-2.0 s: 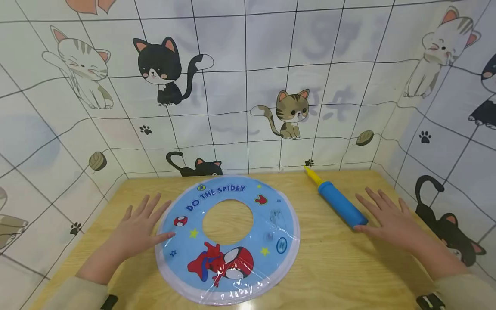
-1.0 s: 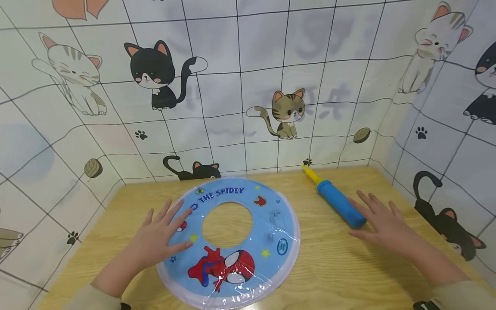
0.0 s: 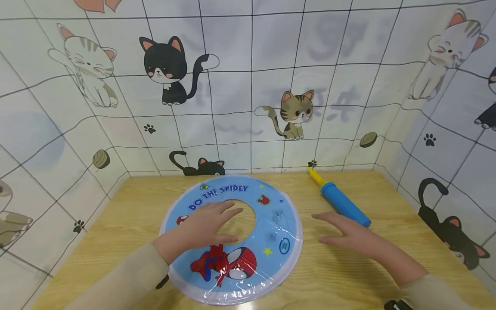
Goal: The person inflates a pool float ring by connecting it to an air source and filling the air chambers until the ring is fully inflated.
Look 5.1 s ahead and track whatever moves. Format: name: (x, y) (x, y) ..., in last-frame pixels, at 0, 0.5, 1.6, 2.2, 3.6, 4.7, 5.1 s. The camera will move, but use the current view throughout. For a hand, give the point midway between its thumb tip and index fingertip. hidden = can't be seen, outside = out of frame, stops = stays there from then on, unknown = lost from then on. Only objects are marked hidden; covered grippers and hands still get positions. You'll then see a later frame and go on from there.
left hand: (243, 225) (259, 232) (275, 234) (272, 238) unknown
right hand: (318, 227) (299, 232) (280, 236) (274, 242) (275, 242) (285, 243) (300, 241)

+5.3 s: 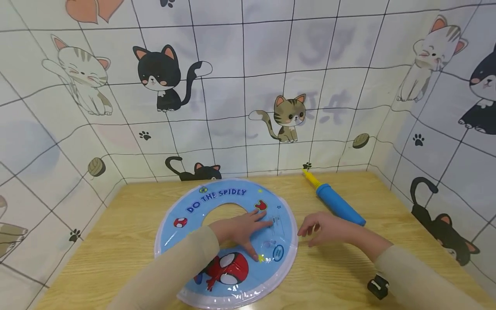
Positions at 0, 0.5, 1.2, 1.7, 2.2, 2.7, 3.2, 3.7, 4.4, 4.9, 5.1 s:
blue hand pump with yellow nozzle: (336, 200) (336, 200) (336, 202) (336, 202) (335, 203) (338, 203) (336, 203) (333, 203) (324, 209) (327, 210) (335, 211)
right hand: (306, 241) (329, 232) (346, 220) (348, 227) (348, 230) (350, 227) (350, 220) (351, 214) (347, 210) (357, 206) (368, 203)

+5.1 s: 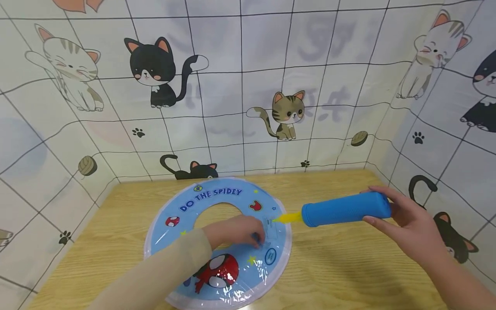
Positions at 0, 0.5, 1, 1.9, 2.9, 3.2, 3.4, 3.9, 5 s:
blue Spider-Man pool float ring: (218, 246) (217, 245) (217, 246) (217, 246) (218, 244) (217, 244) (217, 245) (216, 246) (194, 243)
blue hand pump with yellow nozzle: (337, 211) (336, 219) (325, 223) (314, 215) (299, 211) (299, 213) (304, 219) (316, 229) (293, 238)
left hand: (264, 248) (265, 248) (265, 248) (264, 250) (264, 248) (264, 249) (264, 250) (261, 249) (230, 253)
right hand: (370, 203) (370, 206) (356, 209) (339, 194) (315, 189) (314, 194) (322, 204) (340, 217) (322, 233)

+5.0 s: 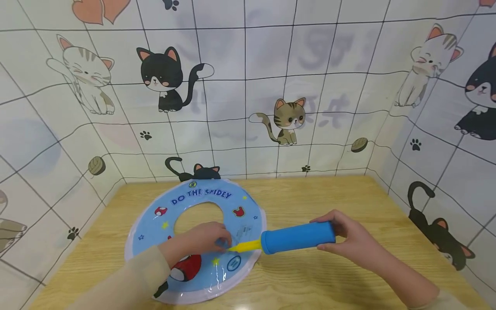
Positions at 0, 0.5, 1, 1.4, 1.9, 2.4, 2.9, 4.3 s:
blue Spider-Man pool float ring: (196, 242) (193, 243) (190, 244) (190, 245) (189, 244) (187, 241) stops
blue hand pump with yellow nozzle: (291, 239) (286, 240) (281, 239) (281, 239) (285, 235) (292, 226) (308, 226) (280, 242)
left hand: (231, 252) (237, 253) (254, 240) (258, 240) (262, 240) (256, 238) (245, 242) (252, 247)
right hand: (319, 234) (314, 235) (307, 235) (306, 234) (311, 227) (324, 213) (348, 213) (313, 239)

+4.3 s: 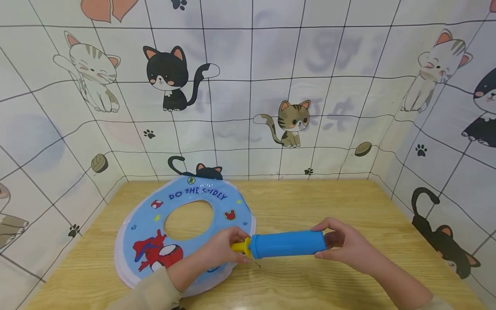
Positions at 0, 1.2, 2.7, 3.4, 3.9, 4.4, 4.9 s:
blue Spider-Man pool float ring: (185, 242) (179, 239) (174, 239) (176, 240) (181, 242) (181, 244) (176, 240)
blue hand pump with yellow nozzle: (283, 245) (309, 242) (293, 244) (295, 246) (281, 248) (282, 249) (300, 244)
left hand: (254, 249) (239, 249) (232, 249) (238, 250) (249, 251) (249, 253) (238, 250)
right hand: (316, 242) (353, 239) (332, 242) (336, 242) (315, 245) (316, 248) (342, 241)

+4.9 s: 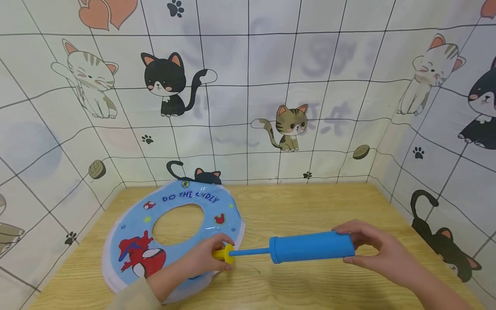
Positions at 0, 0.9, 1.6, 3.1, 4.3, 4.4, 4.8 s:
blue hand pump with yellow nozzle: (299, 248) (281, 246) (277, 254) (294, 246) (300, 232) (305, 232) (313, 236)
left hand: (237, 256) (241, 254) (251, 260) (243, 252) (244, 239) (240, 240) (235, 242)
right hand: (342, 244) (317, 244) (307, 257) (335, 243) (345, 228) (352, 230) (368, 234)

